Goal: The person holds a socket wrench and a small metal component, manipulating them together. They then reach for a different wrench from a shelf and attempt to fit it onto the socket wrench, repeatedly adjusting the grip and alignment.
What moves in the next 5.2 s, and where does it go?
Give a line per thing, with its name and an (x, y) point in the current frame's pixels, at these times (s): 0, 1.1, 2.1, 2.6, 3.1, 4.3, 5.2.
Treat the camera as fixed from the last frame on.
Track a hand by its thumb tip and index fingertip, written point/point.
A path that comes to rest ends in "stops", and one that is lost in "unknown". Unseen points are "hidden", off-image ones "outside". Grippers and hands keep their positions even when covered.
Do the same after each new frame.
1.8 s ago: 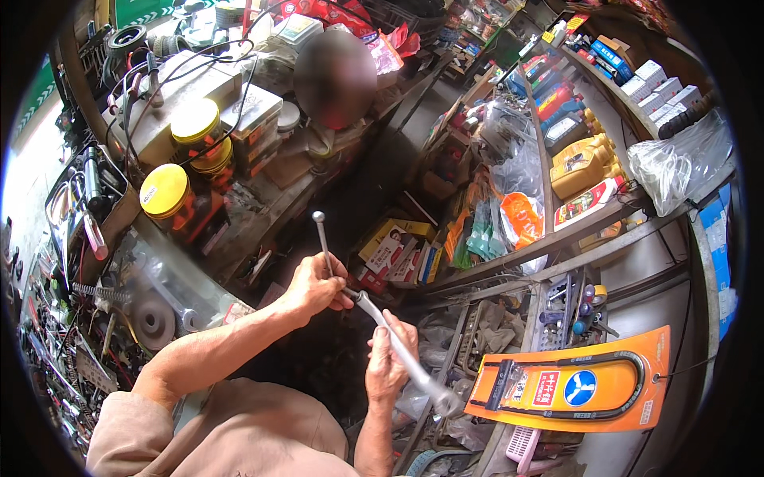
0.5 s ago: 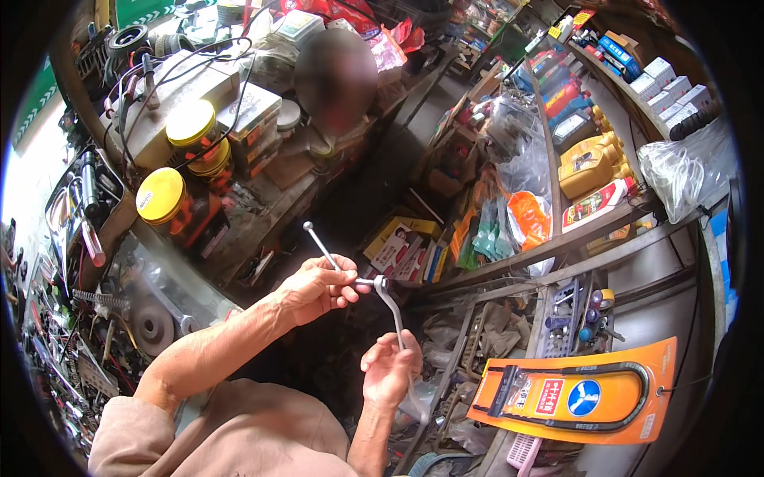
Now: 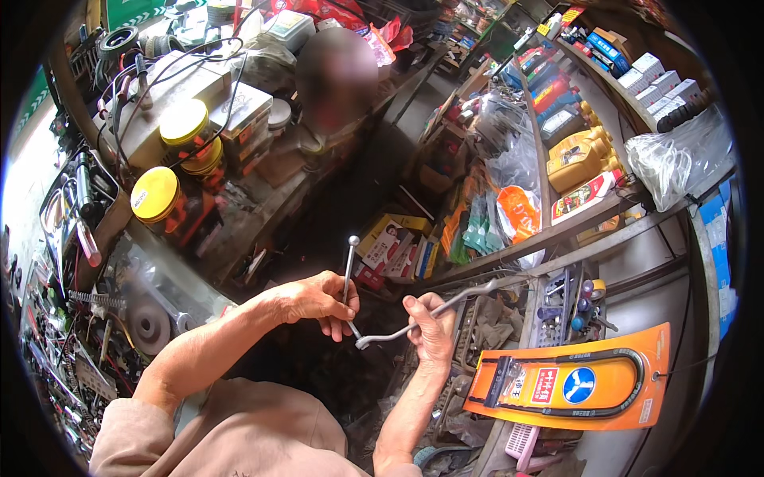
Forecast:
ball-ended steel socket wrench handle: (346, 286) (346, 293) (347, 300) (320, 253) (348, 294) (332, 263) (336, 274)
long silver offset ring spanner: (427, 316) (424, 326) (410, 350) (401, 333) (416, 341) (411, 339) (417, 343)
left hand: (354, 315)/(351, 311) (351, 319)/(347, 316) (342, 328)/(341, 325) (344, 263)/(341, 265) (348, 323)/(345, 320) (349, 283)/(345, 284) (350, 296)/(345, 297)
right hand: (411, 297)/(419, 314) (427, 314)/(419, 324) (426, 328)/(423, 341) (427, 350)/(407, 332) (427, 324)/(418, 333) (415, 338)/(412, 330) (419, 339)/(419, 335)

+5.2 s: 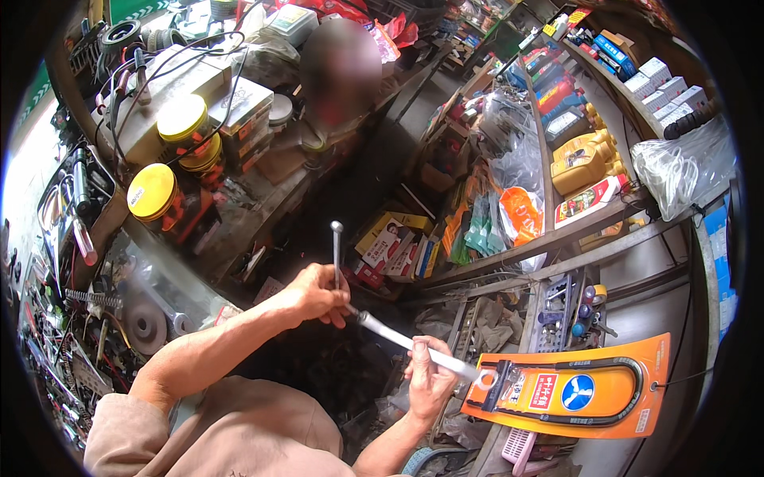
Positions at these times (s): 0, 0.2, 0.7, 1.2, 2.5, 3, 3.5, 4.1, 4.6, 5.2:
ball-ended steel socket wrench handle: (337, 274) (326, 255) (348, 309) (325, 255) (330, 261) (345, 274) (338, 279) (347, 283) (342, 277) (343, 268)
long silver offset ring spanner: (417, 347) (411, 340) (418, 337) (407, 345) (401, 351) (418, 345) (412, 349) (418, 362) (409, 358) (440, 360)
small metal hex socket: hidden hidden hidden hidden (356, 324) (372, 307) hidden hidden hidden hidden
left hand: (349, 297)/(345, 298) (354, 273)/(347, 274) (359, 339)/(355, 339) (347, 270)/(346, 274) (345, 272)/(347, 273) (347, 287)/(360, 292) (359, 304)/(359, 289) (365, 307)/(360, 302) (360, 302)/(362, 292) (359, 288)/(357, 287)
right hand: (419, 343)/(419, 338) (424, 352)/(418, 335) (431, 328)/(418, 330) (413, 355)/(411, 336) (427, 349)/(409, 348) (479, 370)/(453, 359) (453, 366)/(434, 354) (430, 371)/(421, 354) (405, 364)/(403, 347) (442, 360)/(437, 347)

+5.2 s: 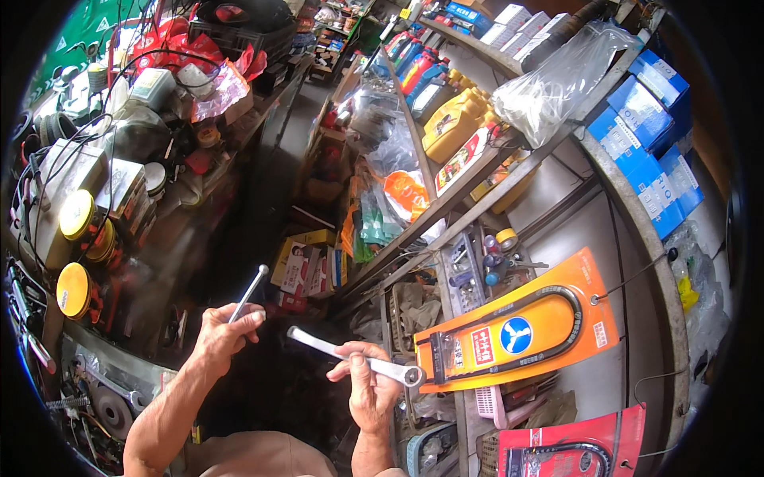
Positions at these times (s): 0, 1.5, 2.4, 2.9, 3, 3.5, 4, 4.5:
ball-ended steel socket wrench handle: (241, 305) (238, 306) (248, 321) (244, 319) (244, 318) (236, 311) (226, 304) (228, 304)
long silver offset ring spanner: (352, 357) (316, 370) (335, 369) (328, 369) (330, 372) (337, 369) (389, 335) (374, 320)
small metal hex socket: hidden (288, 347) (302, 353) (300, 350) (301, 347) (294, 331) (278, 310) (279, 315)
left hand: (261, 318)/(260, 317) (240, 299)/(253, 323) (274, 341)/(277, 346) (276, 339)/(276, 343) (276, 338)/(276, 342) (268, 325)/(268, 331) (249, 309)/(254, 315) (248, 313)/(254, 319)
right hand: (353, 356)/(346, 346) (287, 353)/(291, 341) (300, 358)/(304, 348) (305, 350)/(306, 349) (305, 351)/(306, 341) (374, 333)/(333, 341) (418, 334)/(395, 331) (414, 345)/(392, 330)

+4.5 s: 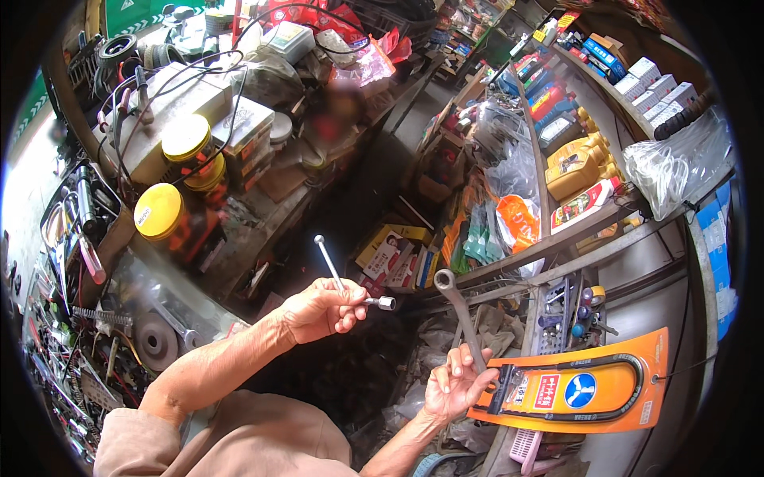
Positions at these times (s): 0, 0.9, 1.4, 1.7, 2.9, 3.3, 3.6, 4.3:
ball-ended steel socket wrench handle: (337, 278) (343, 286) (345, 287) (346, 287) (321, 275) (340, 303) (340, 316) (312, 273)
long silver offset ring spanner: (470, 336) (430, 339) (435, 336) (435, 339) (427, 337) (423, 377) (451, 332) (414, 343)
small metal hex socket: (387, 304) (387, 324) (389, 326) (386, 328) (382, 274) hidden hidden hidden
left hand: (356, 293)/(359, 300) (361, 303)/(366, 313) (363, 306)/(362, 317) (364, 309)/(362, 319) (349, 278)/(359, 285) (362, 325)/(360, 328) (366, 353)/(365, 355) (350, 285)/(353, 288)
right hand: (496, 371)/(485, 351) (457, 347)/(453, 338) (464, 343)/(458, 335) (464, 344)/(459, 337) (443, 371)/(440, 347) (431, 371)/(431, 367) (478, 285)/(467, 311) (424, 364)/(423, 346)

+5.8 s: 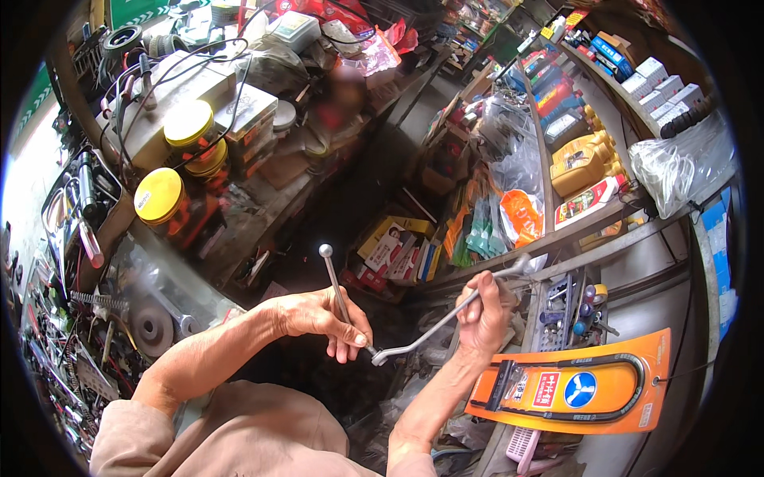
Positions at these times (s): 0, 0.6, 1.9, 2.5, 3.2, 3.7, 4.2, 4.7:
ball-ended steel socket wrench handle: (341, 304) (316, 265) (334, 286) (334, 282) (342, 307) (329, 277) (347, 307) (330, 277)
long silver offset ring spanner: (451, 316) (425, 327) (414, 359) (422, 334) (457, 316) (415, 339) (440, 365) (422, 324)
small metal hex socket: hidden hidden hidden (392, 315) (389, 306) stops
left hand: (367, 341)/(366, 345) (355, 274)/(360, 277) (366, 311)/(367, 315) (371, 304)/(378, 309) (371, 349)/(371, 350) (365, 292)/(372, 297) (371, 341)/(372, 344) (367, 293)/(373, 297)
right hand: (490, 280)/(472, 287) (443, 363)/(441, 341) (418, 361)/(433, 346) (451, 345)/(440, 341) (496, 277)/(480, 289) (443, 371)/(432, 356) (431, 358)/(448, 343) (449, 337)/(437, 330)

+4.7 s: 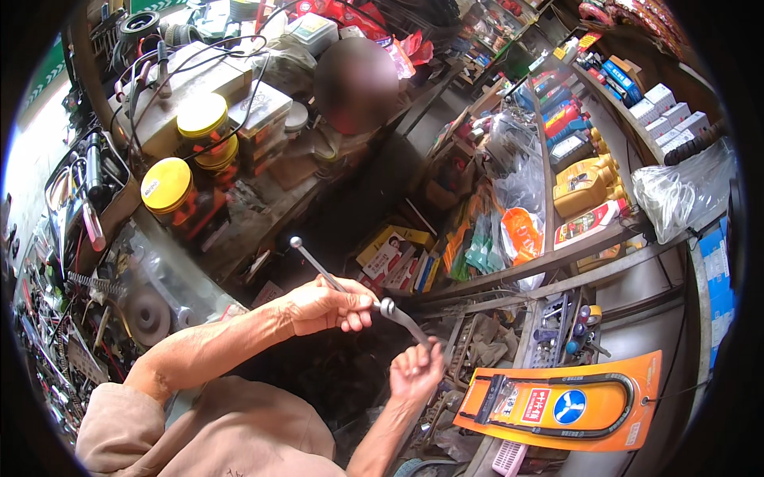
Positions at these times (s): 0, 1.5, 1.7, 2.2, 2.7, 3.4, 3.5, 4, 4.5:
ball-ended steel socket wrench handle: (332, 280) (324, 275) (339, 305) (339, 303) (318, 273) (341, 302) (335, 288) (325, 278) (344, 309)
long silver offset ring spanner: (418, 333) (415, 361) (417, 376) (408, 360) (402, 359) (408, 358) (402, 350) (410, 357) (413, 351)
small metal hex socket: (387, 308) hidden hidden (374, 357) (375, 356) (376, 354) (383, 328) (380, 345) (376, 361)
left hand: (367, 299)/(372, 303) (360, 297)/(363, 300) (357, 335)/(357, 338) (364, 344)/(368, 348) (359, 291)/(361, 295) (366, 340)/(370, 346) (367, 317)/(374, 322) (358, 301)/(361, 304) (368, 349)/(368, 355)
right hand: (443, 347)/(432, 340) (416, 387)/(429, 373) (421, 377)/(434, 364) (439, 355)/(429, 352) (402, 382)/(412, 368) (435, 355)/(426, 351) (420, 360)/(414, 352) (412, 369)/(418, 354) (439, 344)/(423, 346)

